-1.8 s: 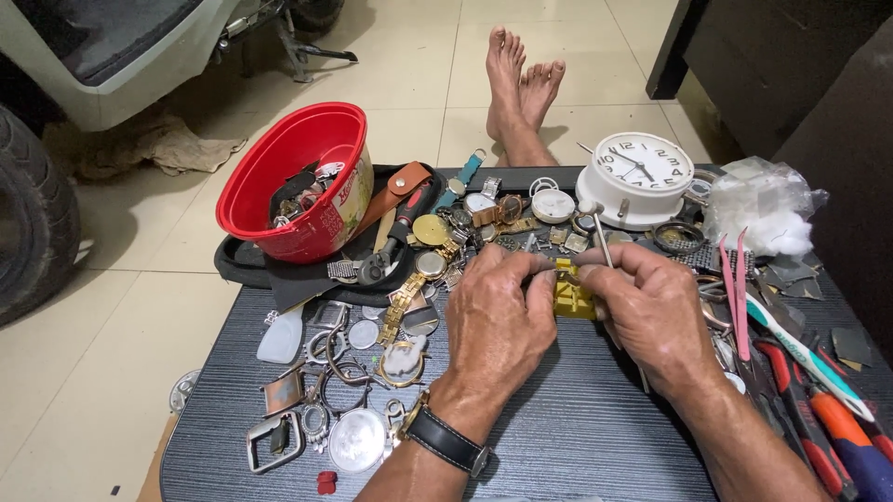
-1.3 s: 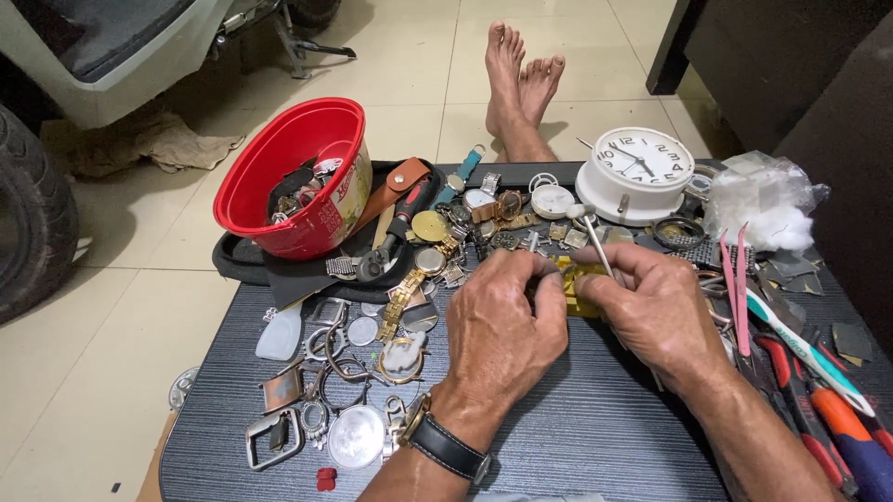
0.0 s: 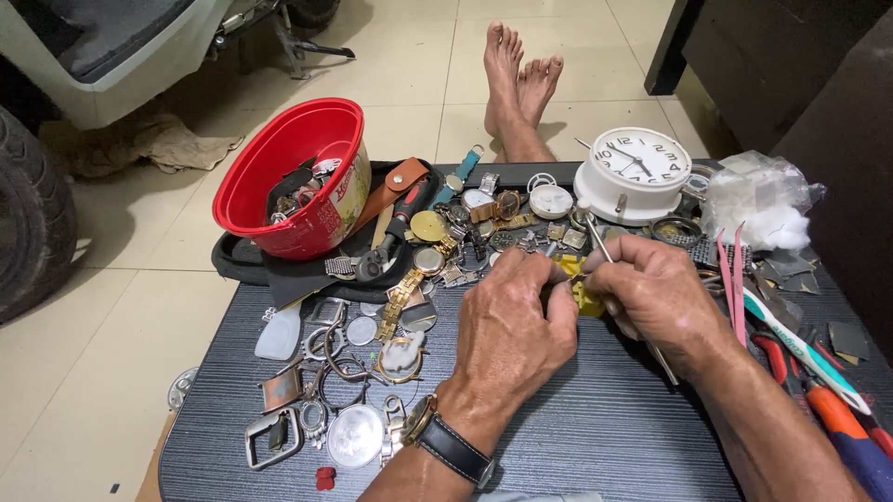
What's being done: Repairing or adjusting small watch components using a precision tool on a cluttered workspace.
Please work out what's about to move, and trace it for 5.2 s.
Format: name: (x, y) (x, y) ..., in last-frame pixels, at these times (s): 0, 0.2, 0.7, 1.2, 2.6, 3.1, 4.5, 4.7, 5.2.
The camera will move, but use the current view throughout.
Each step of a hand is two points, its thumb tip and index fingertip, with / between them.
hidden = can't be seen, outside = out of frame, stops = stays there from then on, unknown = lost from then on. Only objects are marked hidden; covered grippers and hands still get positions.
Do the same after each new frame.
small metal watchmaker's hammer: (611, 265) (612, 264) (611, 263) (615, 270) (630, 277) (630, 275) (608, 286) (614, 284) (623, 272)
left hand: (554, 288)/(560, 287) (555, 289)/(560, 287) (548, 270)/(554, 285) (524, 278)/(527, 311) (507, 267)/(523, 255) (551, 288)/(557, 281) (549, 271)/(551, 273) (549, 273)/(552, 277) (552, 273)/(550, 280)
right hand: (596, 286)/(587, 276) (589, 273)/(586, 271) (584, 277)/(588, 269) (582, 282)/(590, 272) (598, 284)/(622, 275) (602, 285)/(623, 273) (626, 306)/(618, 306) (628, 308)/(625, 298) (637, 296)/(635, 292)

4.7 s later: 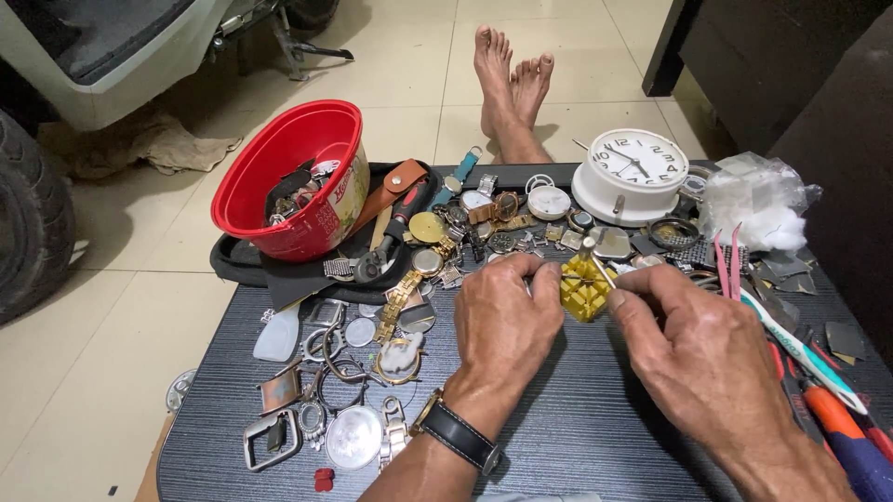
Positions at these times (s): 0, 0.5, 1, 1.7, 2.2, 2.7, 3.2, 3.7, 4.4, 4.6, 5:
small metal watchmaker's hammer: (610, 283) (619, 272) (602, 291) (621, 292) (637, 300) (661, 290) stops
left hand: (546, 272)/(548, 277) (548, 273)/(547, 280) (549, 274)/(549, 279) (554, 255)/(553, 241) (581, 289)/(586, 281) (552, 281)/(554, 273) (553, 259)/(551, 251) stops
right hand: (624, 307)/(621, 298) (633, 295)/(631, 292) (612, 313)/(611, 316) (593, 307)/(603, 306) (602, 293)/(613, 281) (653, 273)/(637, 280) stops

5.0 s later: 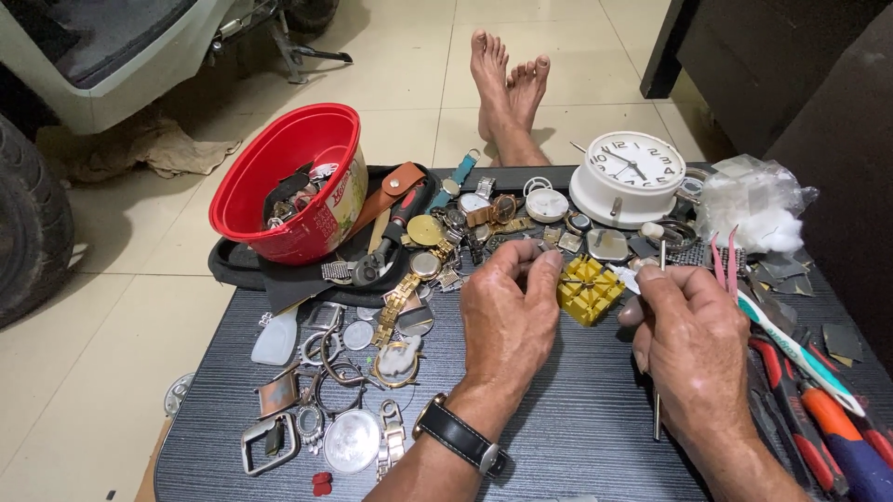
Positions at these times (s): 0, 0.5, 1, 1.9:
small metal watchmaker's hammer: (661, 296) (657, 300) (620, 255) (633, 227)
small metal watch band piece: (544, 247) (565, 244) (575, 250) (577, 253)
left hand: (554, 261)/(552, 256) (562, 260)/(558, 240) (570, 265)/(574, 258) (572, 265)/(572, 256)
right hand: (650, 272)/(637, 288) (658, 278)/(633, 278) (628, 278)/(626, 255) (653, 251)/(646, 229)

